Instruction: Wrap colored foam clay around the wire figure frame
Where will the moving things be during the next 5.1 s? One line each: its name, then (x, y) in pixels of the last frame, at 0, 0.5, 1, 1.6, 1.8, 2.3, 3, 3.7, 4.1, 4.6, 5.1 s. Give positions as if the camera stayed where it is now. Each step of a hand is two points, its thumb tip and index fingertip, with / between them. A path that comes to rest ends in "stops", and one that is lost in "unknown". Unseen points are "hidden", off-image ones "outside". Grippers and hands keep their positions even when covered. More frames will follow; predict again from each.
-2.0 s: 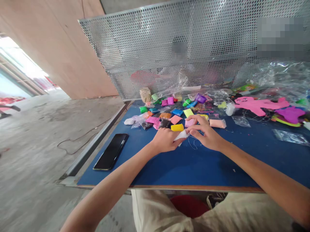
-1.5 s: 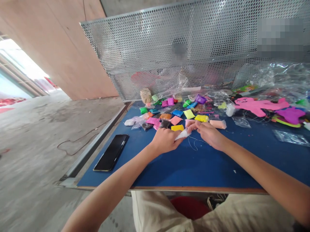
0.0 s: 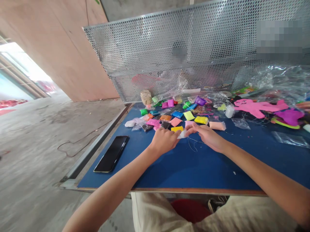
white clay packet: (182, 135) (183, 134) (181, 136) (181, 139) (178, 135) (183, 140) (181, 144) (177, 138) (176, 138) (175, 138) (176, 141)
left hand: (177, 138)/(179, 132) (180, 138)/(178, 134) (189, 146)/(186, 141) (187, 146)/(185, 143) (184, 140)/(181, 140) (191, 148)/(185, 146) (185, 147)/(182, 144) (185, 145)/(181, 146) (181, 144)/(175, 144) (181, 146)/(175, 145) (181, 148)/(177, 148)
right hand: (194, 123)/(186, 136) (188, 128)/(182, 135) (192, 128)/(186, 135) (186, 137)/(186, 143) (184, 140)/(180, 137) (192, 136)/(191, 138) (185, 141)/(183, 145) (190, 146)/(181, 140) (183, 156)/(174, 138) (183, 157)/(174, 137) (184, 164)/(174, 142)

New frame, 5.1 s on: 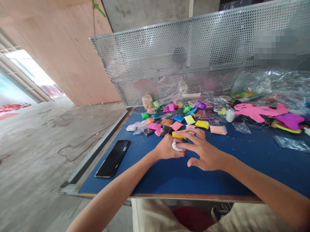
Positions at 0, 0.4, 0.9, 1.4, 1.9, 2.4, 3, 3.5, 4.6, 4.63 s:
white clay packet: (177, 146) (178, 145) (179, 147) (174, 144) (176, 147) (176, 148) (182, 152) (182, 152) (181, 149) (181, 148)
left hand: (182, 153)/(179, 152) (184, 153)/(181, 151) (184, 153)/(181, 151) (179, 148)/(173, 149) (184, 157)/(179, 157) (185, 159)/(179, 157) (186, 159)/(183, 154) (184, 156)/(183, 151) (185, 152)/(180, 148) (185, 151)/(180, 148)
right hand: (186, 168)/(175, 147) (186, 165)/(175, 142) (184, 163)/(176, 144) (182, 165)/(173, 146) (184, 164)/(174, 148) (184, 167)/(176, 154) (183, 174)/(186, 154) (179, 174)/(183, 156) (177, 164)/(183, 153) (177, 163)/(183, 152)

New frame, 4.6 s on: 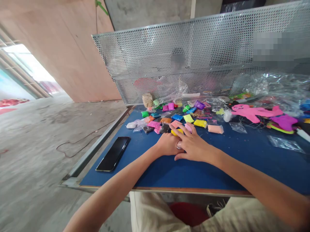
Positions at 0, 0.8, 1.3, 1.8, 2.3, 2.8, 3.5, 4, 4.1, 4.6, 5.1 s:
white clay packet: (179, 146) (176, 141) (174, 135) (175, 132) (178, 136) (181, 133) (181, 134) stops
left hand: (183, 149)/(178, 145) (179, 144)/(178, 142) (184, 141)/(178, 140) (185, 138)/(178, 128) (181, 133)/(180, 133) (177, 130)/(177, 130) (179, 131)/(178, 131) stops
right hand: (175, 159)/(181, 149) (178, 153)/(176, 143) (188, 132)/(187, 133) (181, 130)/(180, 131) (183, 129)/(183, 132) (185, 128)/(186, 128) (184, 128)/(185, 129) (183, 130)/(184, 131) (183, 131)/(183, 131) (183, 131)/(183, 132) (187, 130)/(184, 131)

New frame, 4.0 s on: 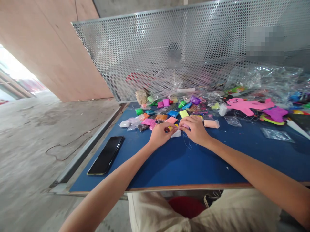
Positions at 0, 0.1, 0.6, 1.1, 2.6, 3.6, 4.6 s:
white clay packet: (176, 133) (176, 133) (176, 132) (173, 133) hidden (155, 121) (155, 121)
black clay packet: hidden hidden hidden hidden hidden (165, 128) (181, 126)
yellow clay packet: (171, 128) (171, 128) (171, 128) (171, 128) (167, 122) (161, 118) (161, 118)
light pink clay packet: (185, 124) (185, 124) (185, 124) (185, 124) (185, 124) (176, 108) (174, 108)
left hand: (177, 129)/(177, 129) (177, 129)/(177, 130) (175, 128)/(175, 128) (175, 128)/(175, 129) (170, 129)/(170, 121) (164, 133)/(165, 127) (180, 136)/(180, 123)
right hand: (179, 127)/(180, 128) (179, 128)/(179, 128) (179, 128)/(180, 128) (183, 127)/(180, 128) (192, 126)/(193, 127) (177, 110)/(171, 108) (177, 131)/(176, 128)

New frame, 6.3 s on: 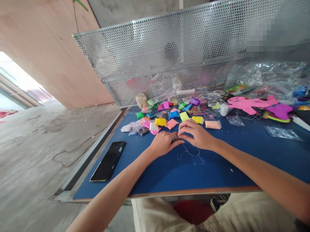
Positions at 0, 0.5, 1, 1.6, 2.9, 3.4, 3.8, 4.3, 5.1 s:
left hand: (183, 142)/(178, 139) (173, 135)/(174, 134) (173, 145)/(173, 148) (171, 149)/(171, 150) (175, 142)/(172, 144) (173, 139)/(170, 142) (172, 136)/(169, 139) (172, 139)/(170, 143) (172, 137)/(172, 138)
right hand: (181, 136)/(180, 137) (182, 135)/(179, 135) (179, 141)/(176, 141) (179, 143)/(176, 145) (181, 138)/(179, 140) (180, 135)/(177, 135) (179, 133)/(175, 134) stops

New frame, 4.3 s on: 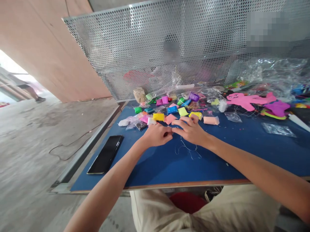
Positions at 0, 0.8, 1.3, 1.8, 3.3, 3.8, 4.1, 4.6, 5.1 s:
left hand: (169, 134)/(167, 137) (169, 132)/(169, 133) (167, 126)/(168, 129) (179, 141)/(176, 134) (179, 135)/(171, 139) (180, 143)/(172, 142) (174, 133)/(171, 135) (174, 136)/(173, 132) (173, 137)/(171, 127)
right hand: (178, 128)/(175, 130) (178, 127)/(174, 128) (179, 129)/(176, 130) (178, 130)/(177, 131) (178, 131)/(177, 130) (177, 132)/(174, 129) (178, 128)/(174, 119) (176, 134)/(172, 131) (176, 140)/(172, 122)

